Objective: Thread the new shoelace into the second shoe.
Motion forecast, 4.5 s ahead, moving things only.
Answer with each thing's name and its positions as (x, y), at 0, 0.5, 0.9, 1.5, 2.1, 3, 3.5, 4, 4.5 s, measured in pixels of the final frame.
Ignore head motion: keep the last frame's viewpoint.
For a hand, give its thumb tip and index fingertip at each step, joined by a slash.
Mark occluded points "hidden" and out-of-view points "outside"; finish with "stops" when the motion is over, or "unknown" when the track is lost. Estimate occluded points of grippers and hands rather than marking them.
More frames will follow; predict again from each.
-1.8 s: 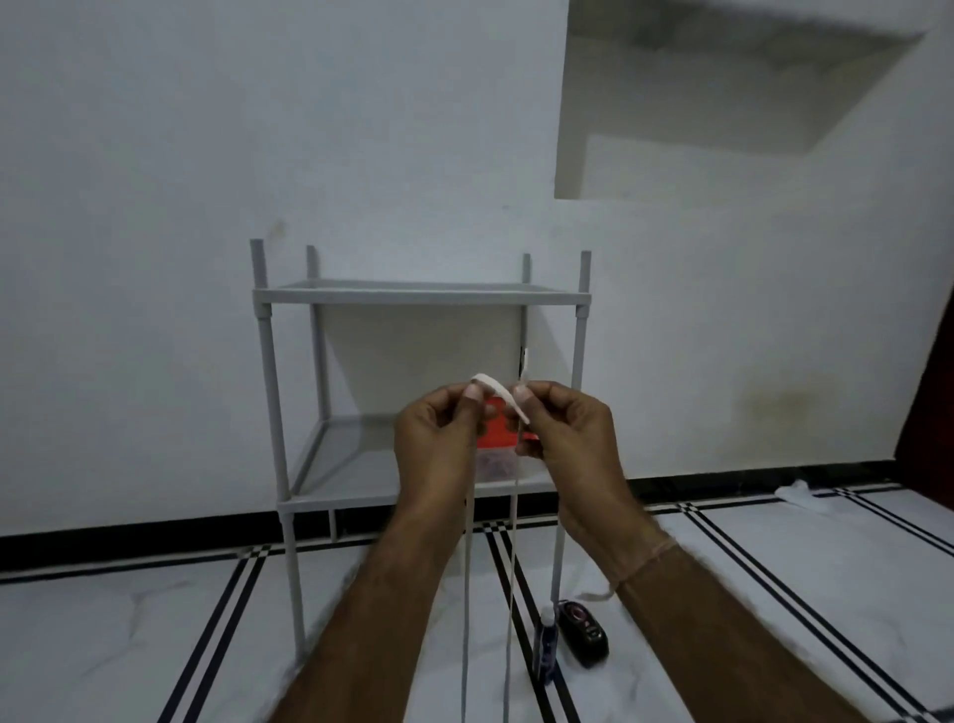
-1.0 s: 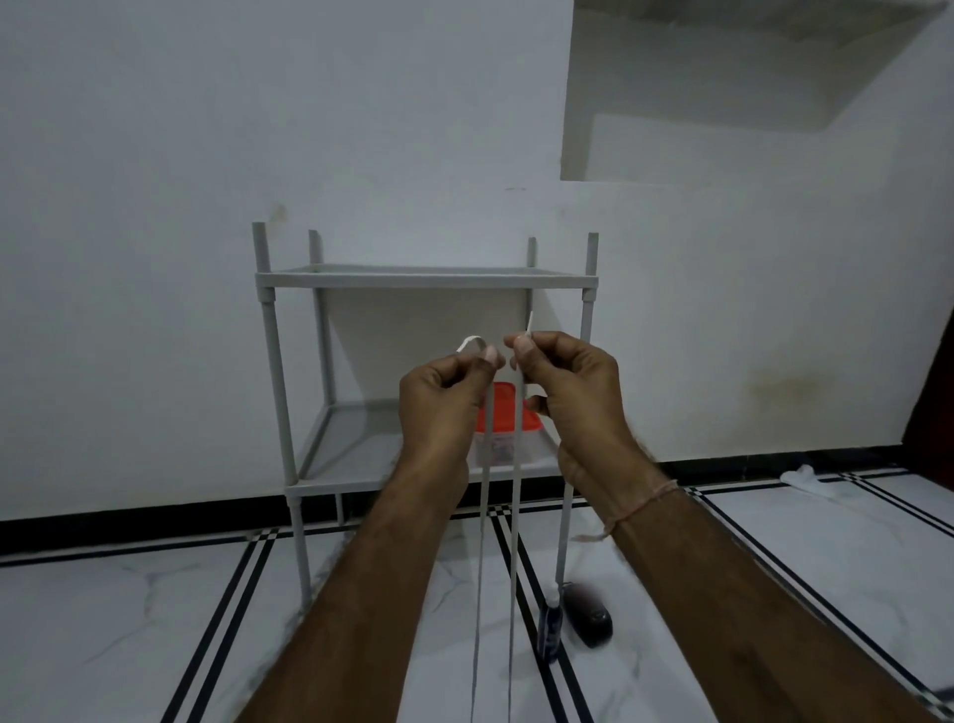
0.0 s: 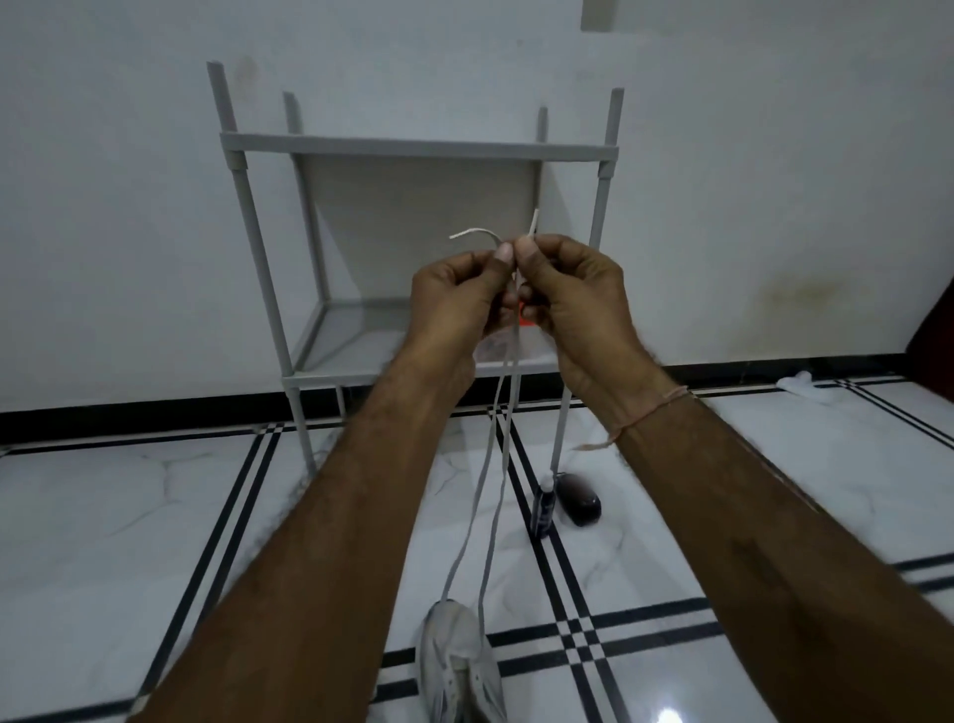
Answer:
white shoelace: (507, 410) (466, 436) (466, 486) (456, 546) (457, 597) (468, 598) (464, 593) (453, 589) (453, 588)
left hand: (509, 251)/(521, 269) (459, 267)/(485, 295) (444, 377)/(458, 390) (444, 563)/(456, 570) (445, 662)/(443, 670) (453, 660)/(445, 678) (504, 629)/(489, 606) (535, 607)/(540, 606) (530, 609)/(537, 622)
right hand: (521, 251)/(510, 252) (484, 351)/(465, 380) (478, 458)/(463, 476) (474, 562)/(479, 560) (486, 639)/(491, 661) (520, 626)/(510, 645) (518, 583)/(505, 588) (529, 560)/(515, 562) (539, 559)/(520, 559)

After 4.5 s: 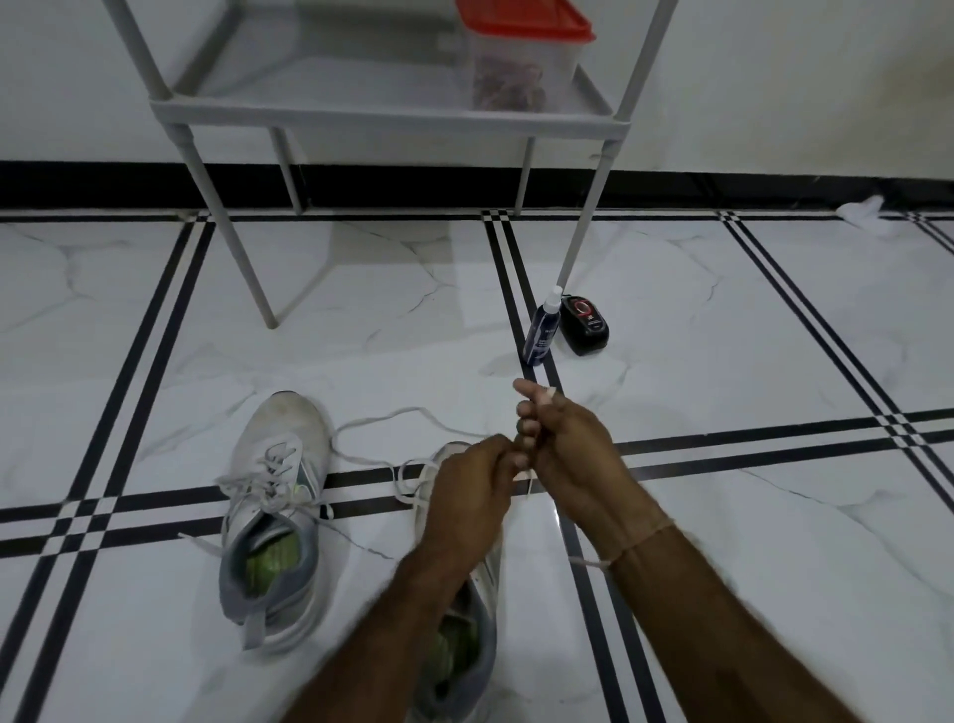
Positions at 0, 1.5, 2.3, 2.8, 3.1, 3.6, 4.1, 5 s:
white shoelace: (425, 417) (435, 428) (444, 431) (433, 509) (405, 514) (433, 524) (421, 507) (444, 527)
white and grey sneaker: (465, 596) (450, 594) (459, 590) (463, 596) (463, 595) (462, 615) (462, 599) (455, 602)
left hand: (520, 445)/(526, 459) (414, 547)/(437, 530) (434, 534)/(439, 536) (415, 513)/(407, 516) (349, 475)/(340, 483) (425, 528)/(411, 558) (434, 548)/(426, 561) (413, 510)/(430, 521)
right hand: (537, 391)/(512, 389) (451, 531)/(451, 529) (447, 542)/(449, 523) (451, 563)/(491, 519) (470, 564)/(499, 535) (449, 524)/(476, 533) (437, 506)/(444, 492) (439, 569)/(475, 523)

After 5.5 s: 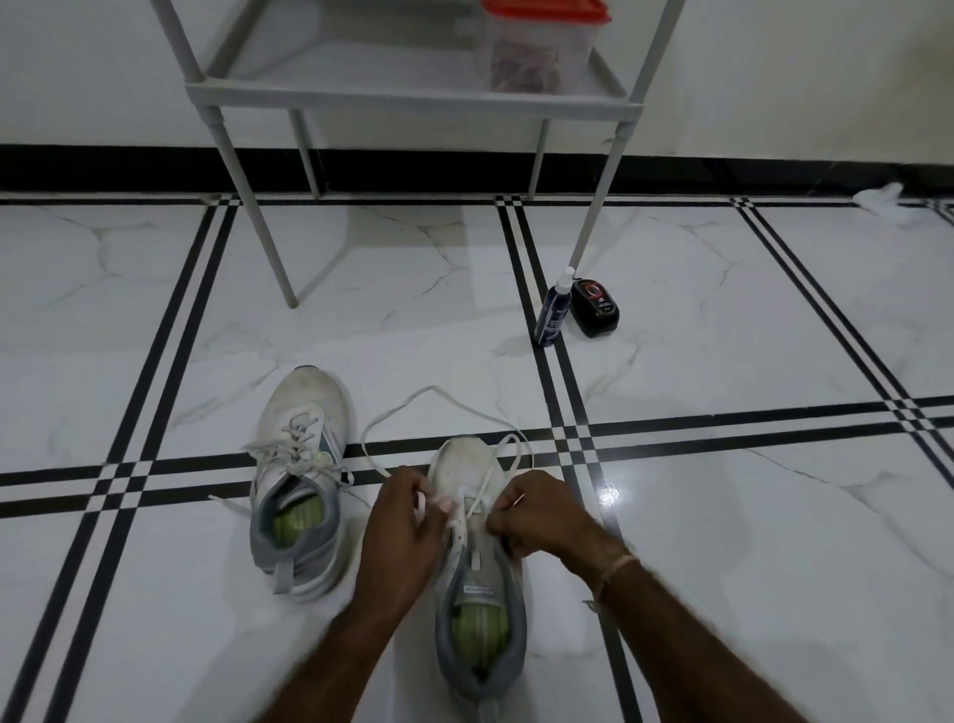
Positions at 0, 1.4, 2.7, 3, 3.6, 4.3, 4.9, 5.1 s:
white shoelace: (474, 495) (470, 503) (439, 480) (501, 440) (462, 449) (470, 483) (465, 488) (478, 501)
left hand: (446, 498)/(434, 501) (440, 507)/(428, 529) (382, 445)/(398, 450) (483, 433)/(492, 452) (416, 450)/(420, 478) (489, 470)/(485, 470) (465, 478)/(469, 477) (483, 497)/(477, 497)
right hand: (493, 524)/(500, 534) (506, 505)/(504, 506) (574, 395)/(572, 397) (521, 417)/(505, 419) (528, 428)/(515, 432) (483, 457)/(490, 474) (474, 520)/(494, 493) (500, 513)/(498, 507)

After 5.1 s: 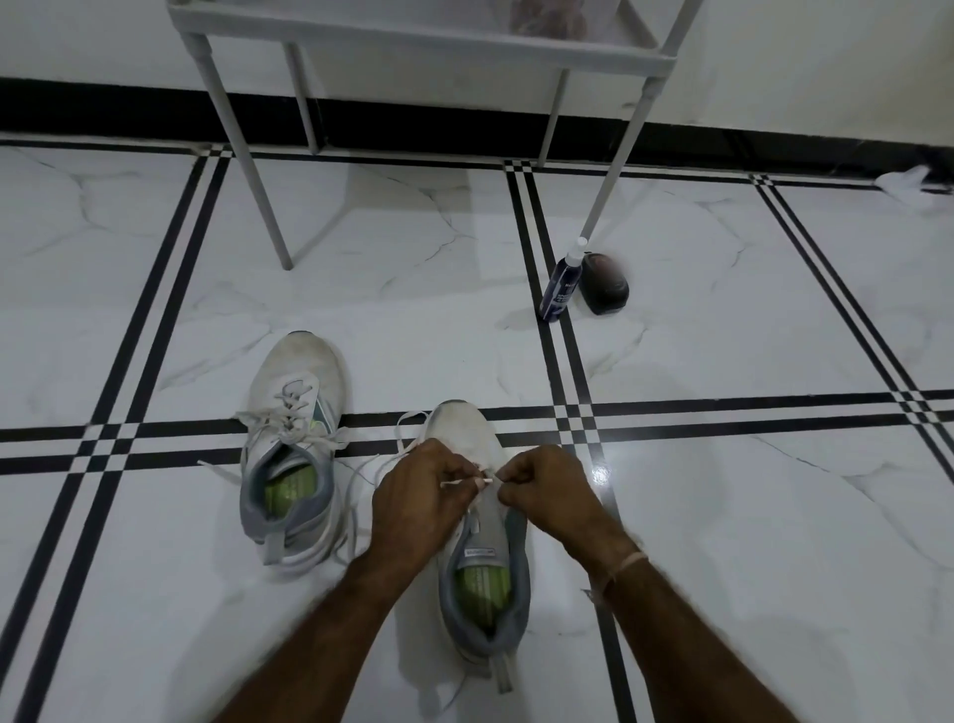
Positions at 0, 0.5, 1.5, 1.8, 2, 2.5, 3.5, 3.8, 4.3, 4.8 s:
white shoelace: (477, 477) (480, 481) (479, 465) (526, 452) (489, 464) (529, 454) (468, 461) stops
white and grey sneaker: (480, 537) (480, 536) (483, 529) (480, 526) (481, 526) (476, 525) (474, 519) (476, 516) stops
left hand: (482, 473)/(476, 473) (485, 484)/(480, 487) (487, 475)/(474, 464) (482, 483)/(473, 471) (481, 490)/(449, 428) (464, 502)/(436, 483) (450, 483)/(456, 480) (456, 481)/(461, 481) (446, 463)/(456, 493) (415, 448)/(435, 463)
right hand: (499, 490)/(497, 484) (503, 493)/(499, 480) (508, 477)/(520, 470) (631, 377)/(629, 392) (500, 473)/(512, 463) (671, 374)/(664, 387) (481, 448)/(480, 455) (476, 467)/(469, 469) (467, 471)/(463, 473) (479, 490)/(499, 479)

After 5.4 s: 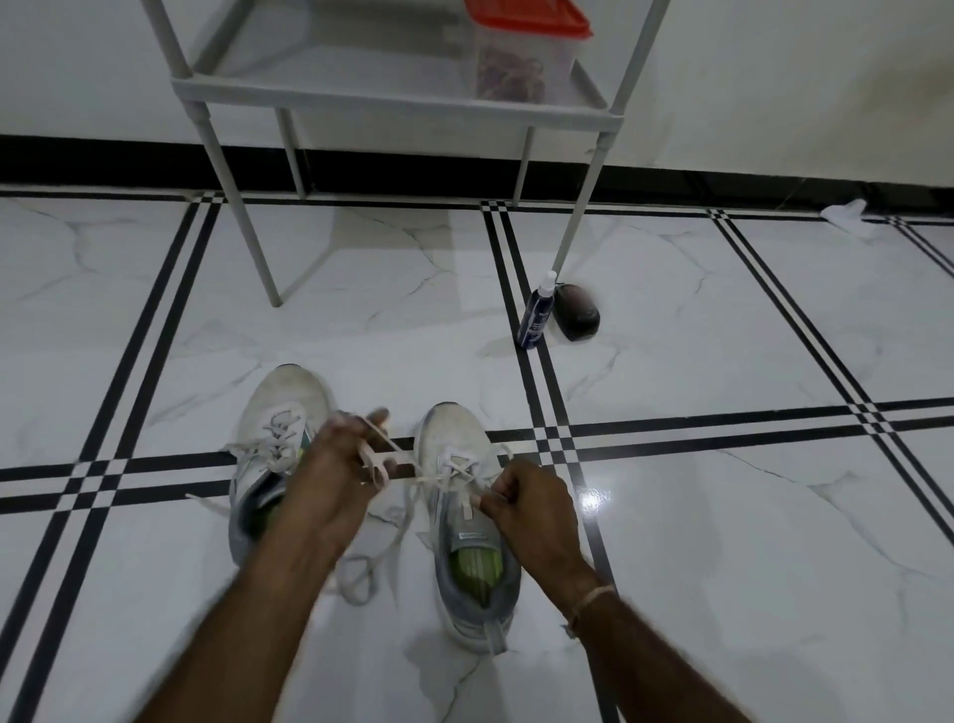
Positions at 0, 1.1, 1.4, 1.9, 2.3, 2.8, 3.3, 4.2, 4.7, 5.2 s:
white shoelace: (414, 480) (446, 489) (439, 470) (464, 428) (481, 423) (471, 434) (458, 469) (459, 486) (473, 495) (467, 479)
left hand: (360, 421)/(360, 428) (426, 502)/(415, 477) (427, 461)/(420, 461) (429, 434)/(442, 449) (487, 420)/(497, 432) (455, 431)/(464, 450) (450, 453)/(458, 464) (463, 490)/(458, 493) (470, 504)/(465, 502) (470, 506)/(451, 494)
right hand: (475, 493)/(496, 500) (482, 495)/(503, 501) (438, 489)/(445, 469) (526, 384)/(519, 389) (511, 390)/(510, 391) (491, 417)/(479, 415) (480, 459)/(472, 465) (485, 498)/(477, 492) (505, 468)/(502, 472) (511, 448)/(508, 461)

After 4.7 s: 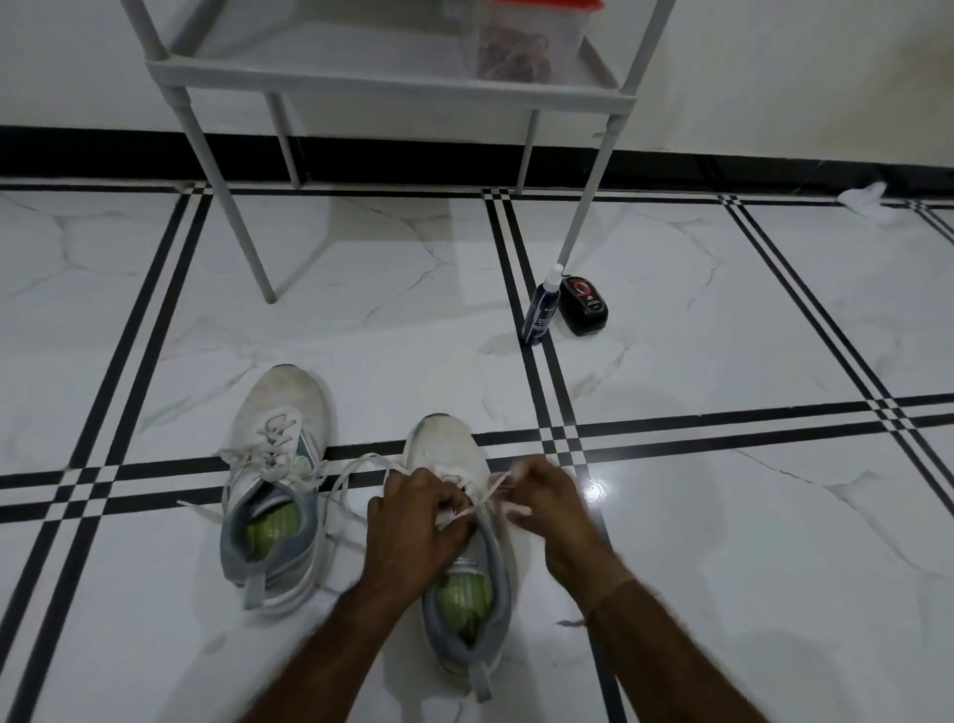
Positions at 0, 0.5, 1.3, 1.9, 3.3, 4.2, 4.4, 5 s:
white shoelace: (477, 502) (470, 486) (476, 481) (457, 482) (456, 486) (416, 493) (439, 489) (451, 490)
white and grey sneaker: (462, 549) (458, 542) (459, 532) (460, 538) (460, 536) (469, 525) stops
left hand: (473, 512)/(468, 510) (473, 514)/(454, 502) (435, 518)/(429, 535) (439, 512)/(441, 512) (437, 505)/(442, 513) (316, 430)/(321, 438) (411, 471)/(416, 498) (447, 513)/(434, 532)
right hand: (510, 474)/(507, 478) (516, 453)/(513, 467) (537, 432)/(531, 454) (463, 477)/(464, 479) (461, 530)/(479, 496) (489, 496)/(512, 505) stops

